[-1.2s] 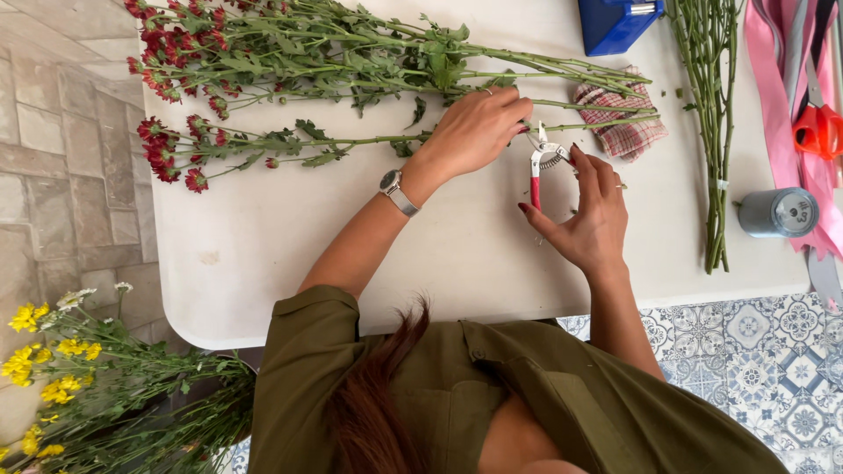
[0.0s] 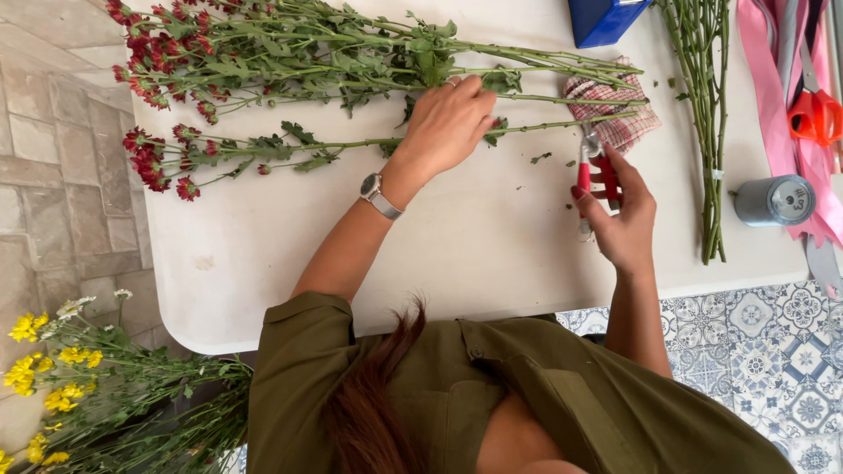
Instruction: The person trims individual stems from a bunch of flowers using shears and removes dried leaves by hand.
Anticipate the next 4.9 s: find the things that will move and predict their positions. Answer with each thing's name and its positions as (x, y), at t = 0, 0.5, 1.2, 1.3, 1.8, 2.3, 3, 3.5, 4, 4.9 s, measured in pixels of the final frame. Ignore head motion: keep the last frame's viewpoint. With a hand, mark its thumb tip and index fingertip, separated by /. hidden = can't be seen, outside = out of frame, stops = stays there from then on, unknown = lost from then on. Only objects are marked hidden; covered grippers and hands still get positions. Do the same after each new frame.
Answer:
red-handled pruning shears: (593, 165) (580, 161) (559, 158) (558, 157) (535, 151) (532, 155) (538, 157) (588, 149) (576, 141) (588, 155)
single red chrysanthemum stem: (379, 142) (377, 120) (380, 113) (379, 112) (376, 122) (376, 124) (376, 125) (388, 114) stops
left hand: (490, 119)/(478, 119) (468, 115)/(456, 125) (462, 106)/(452, 119) (463, 106)/(453, 120) (462, 114)/(467, 115) (466, 119)/(473, 120) (466, 118)/(471, 119) (450, 106)/(462, 105) (458, 109)/(468, 113) (458, 111)/(469, 116)
right hand: (581, 191)/(606, 146) (561, 196)/(605, 141) (533, 196)/(598, 139) (531, 196)/(597, 139) (512, 190)/(569, 135) (509, 191)/(563, 141) (528, 185)/(560, 143) (548, 182)/(627, 137) (542, 168)/(620, 127) (557, 180)/(625, 131)

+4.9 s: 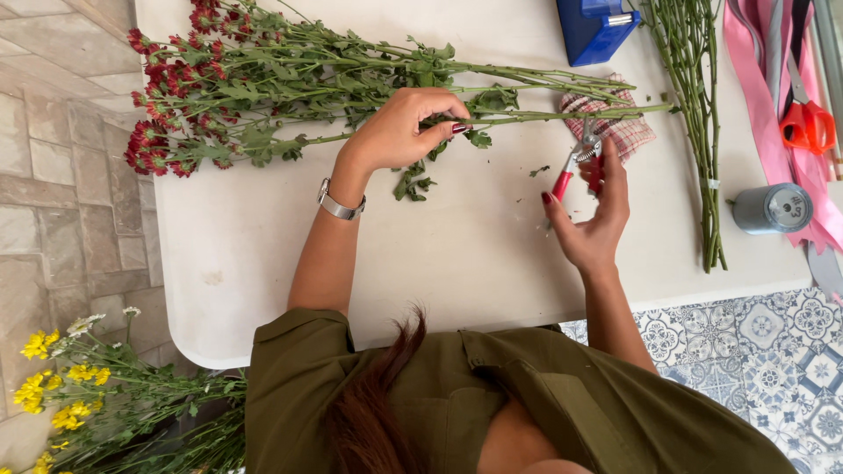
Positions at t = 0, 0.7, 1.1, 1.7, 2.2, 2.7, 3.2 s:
red-handled pruning shears: (580, 163) (591, 165) (623, 183) (626, 182) (618, 177) (630, 186) (612, 196)
single red chrysanthemum stem: (387, 132) (392, 132) (392, 122) (393, 122) (388, 123) (370, 120) (366, 56)
left hand: (454, 125)/(464, 129) (554, 130)/(569, 116) (545, 121)/(546, 126) (541, 125)/(544, 131) (541, 127)/(541, 133) (530, 125)/(527, 136) (541, 73)/(541, 91)
right hand: (552, 188)/(614, 140) (572, 199)/(635, 112) (600, 211)/(641, 144) (606, 208)/(640, 150) (601, 201)/(625, 155) (611, 209)/(635, 163) (604, 219)/(615, 165)

